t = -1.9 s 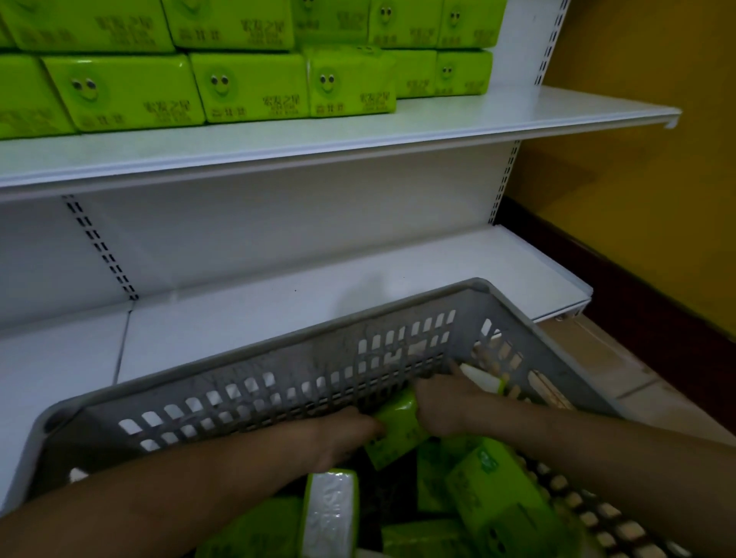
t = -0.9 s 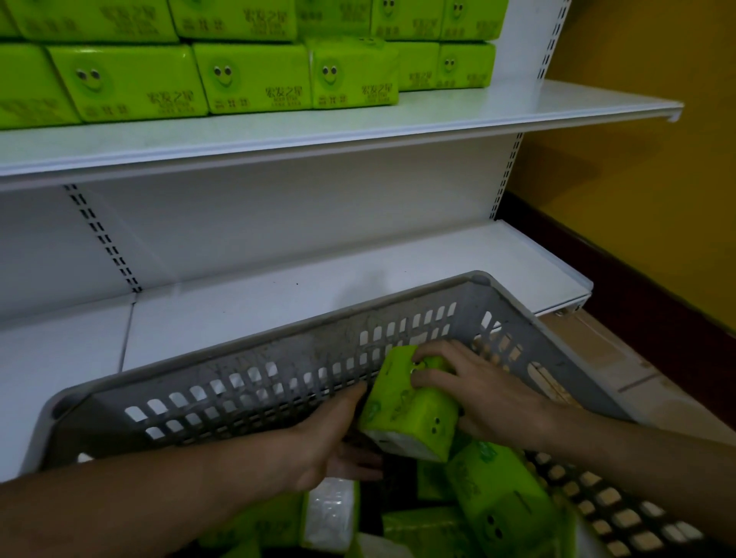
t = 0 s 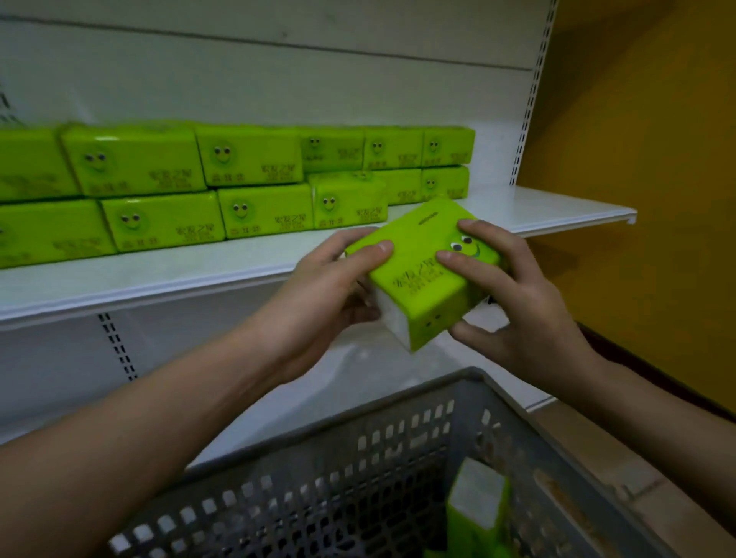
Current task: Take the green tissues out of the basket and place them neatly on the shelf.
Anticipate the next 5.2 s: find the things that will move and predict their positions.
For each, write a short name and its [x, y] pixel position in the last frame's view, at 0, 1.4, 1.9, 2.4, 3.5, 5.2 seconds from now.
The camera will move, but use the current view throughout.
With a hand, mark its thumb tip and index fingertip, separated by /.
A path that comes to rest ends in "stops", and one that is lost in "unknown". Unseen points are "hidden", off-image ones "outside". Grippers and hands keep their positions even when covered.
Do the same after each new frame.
green tissue pack: [423, 270] [352, 148] stops
green tissue pack: [478, 510] [478, 510] [503, 494] [514, 453] [551, 355] [427, 191]
left hand: [389, 241]/[394, 227] [434, 371]/[439, 365] [515, 526]/[478, 457] [476, 475]/[473, 411] [492, 337]/[462, 269] [471, 253]/[490, 220]
right hand: [443, 308]/[440, 242] [428, 314]/[420, 334] [468, 463]/[470, 465] [462, 344]/[446, 360] [508, 323]/[480, 314] [483, 176]/[463, 167]

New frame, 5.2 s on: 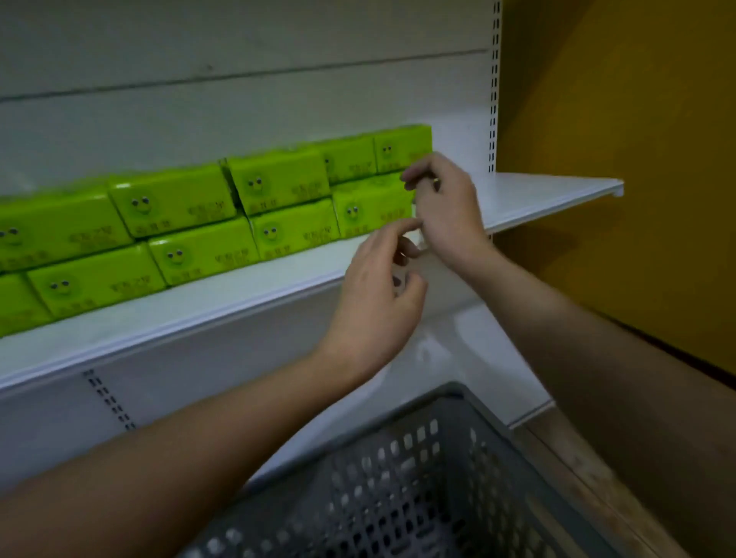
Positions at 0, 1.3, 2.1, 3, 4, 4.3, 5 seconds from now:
green tissue pack: hidden outside [494, 381] [401, 154] [366, 173] stops
left hand: [413, 284]/[427, 244] outside [443, 386]/[460, 374] [366, 147]/[346, 88] [374, 375]/[385, 369] outside outside
right hand: [425, 193]/[400, 188] outside [427, 314]/[414, 320] [406, 138]/[416, 127] [364, 296]/[361, 323] outside outside

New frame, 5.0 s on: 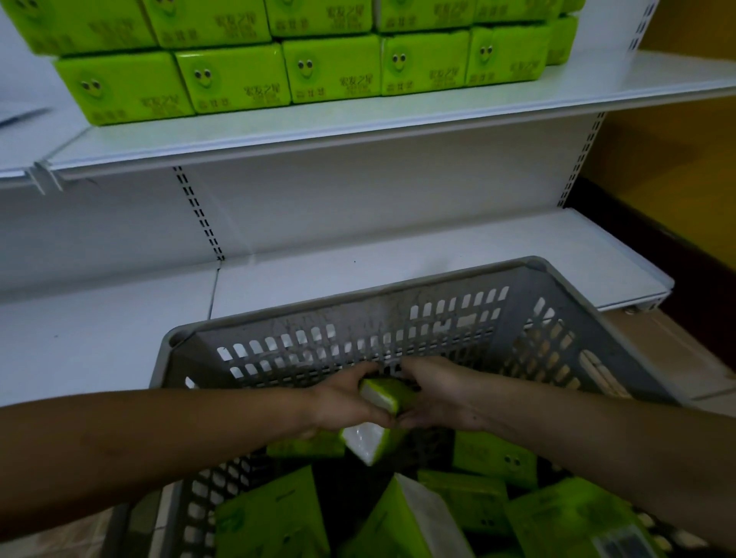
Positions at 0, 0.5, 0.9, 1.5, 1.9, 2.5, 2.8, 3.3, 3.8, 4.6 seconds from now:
green tissue pack: [377, 420] [390, 423] [414, 378] [496, 263] [591, 34] [637, 46] [606, 33] [584, 41] stops
green tissue pack: [306, 445] [306, 445] [306, 445] [306, 445] [306, 445] [306, 445] [306, 445] [306, 445] [306, 445] [342, 421]
left hand: [397, 422]/[386, 370] [391, 420]/[388, 380] [382, 395]/[389, 353] [475, 221]/[476, 220] outside/[528, 17] [609, 64]/[636, 1] [602, 67]/[591, 27] [610, 82]/[621, 71] [360, 389]/[371, 379] [317, 386]/[320, 403]
right hand: [396, 364]/[390, 376] [423, 327]/[409, 336] [423, 368]/[415, 346] [486, 179]/[456, 198] outside [644, 47]/[658, 19] [611, 48]/[621, 12] [636, 36]/[610, 26] [379, 345]/[374, 355] [352, 389]/[351, 396]

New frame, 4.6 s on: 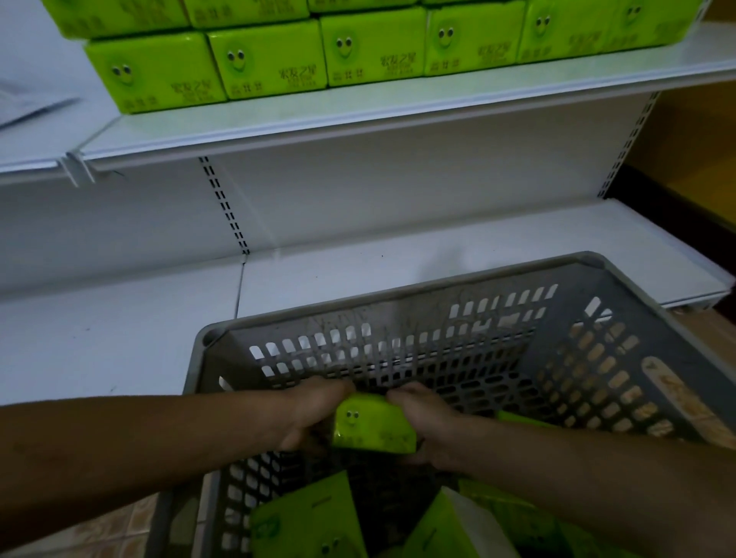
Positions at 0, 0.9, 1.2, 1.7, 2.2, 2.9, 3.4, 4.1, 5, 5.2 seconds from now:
green tissue pack: [375, 423] [477, 350] [556, 195] outside outside outside stops
green tissue pack: [308, 521] [308, 521] [308, 521] [308, 521] [308, 521] [308, 521] [308, 521] [305, 533] [370, 287] [292, 134]
left hand: [350, 387]/[354, 405] [465, 338]/[472, 349] [569, 169]/[572, 174] outside outside outside [377, 365]/[382, 367] unknown
right hand: [386, 391]/[384, 398] [491, 287]/[500, 289] [617, 111]/[619, 111] outside outside outside [369, 279]/[365, 303] [323, 532]/[313, 512] [419, 234]/[408, 204] [336, 103]/[353, 23]

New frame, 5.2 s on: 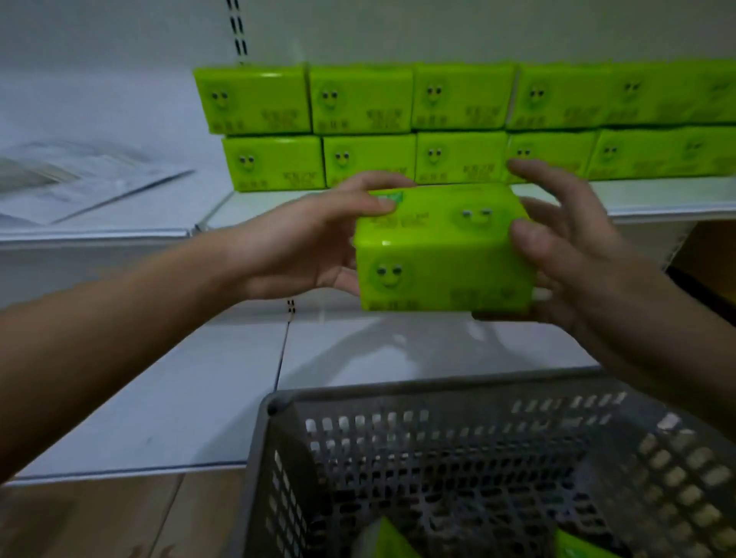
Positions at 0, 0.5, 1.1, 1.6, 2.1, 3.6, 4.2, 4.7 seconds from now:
green tissue pack: [444, 250] [272, 145] [254, 164] [249, 173] stops
green tissue pack: [384, 541] [384, 541] [384, 541] [384, 541] outside outside [250, 96] [254, 105]
left hand: [393, 208]/[412, 185] [266, 148]/[273, 97] [267, 165]/[208, 88] [407, 441]/[409, 439] [438, 535]/[419, 525] outside [223, 19]/[187, 18] [211, 26]/[226, 71]
right hand: [504, 237]/[498, 162] [294, 161]/[311, 106] [275, 167]/[290, 124] [423, 374]/[417, 379] [438, 507]/[458, 473] outside [239, 90]/[266, 40] [271, 118]/[300, 54]

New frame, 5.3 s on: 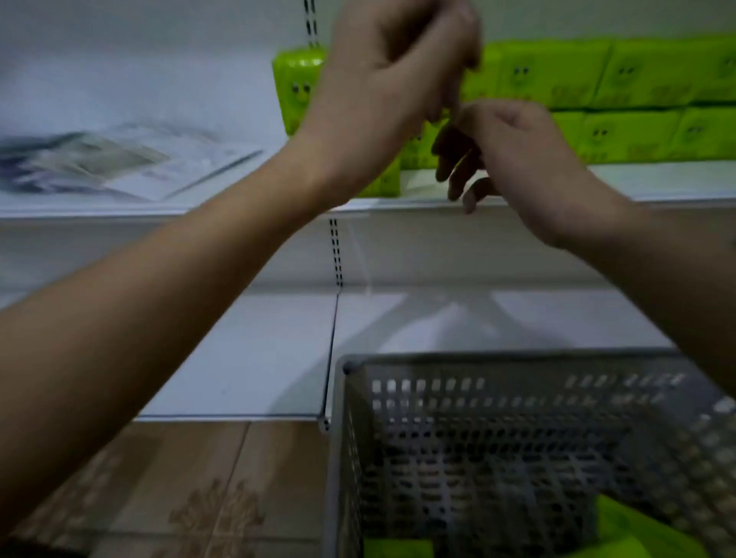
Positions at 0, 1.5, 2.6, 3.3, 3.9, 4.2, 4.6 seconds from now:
green tissue pack: hidden [505, 553] [513, 161] [464, 187] stops
green tissue pack: [398, 548] [398, 548] [398, 548] [398, 548] [398, 548] outside outside
left hand: [469, 25]/[468, 63] [485, 501]/[495, 502] [503, 184]/[525, 122] [489, 188]/[515, 182] unknown
right hand: [445, 109]/[440, 143] [518, 514]/[497, 501] [530, 131]/[533, 107] [530, 150]/[529, 130] [457, 542]/[457, 545] outside outside/[391, 551]

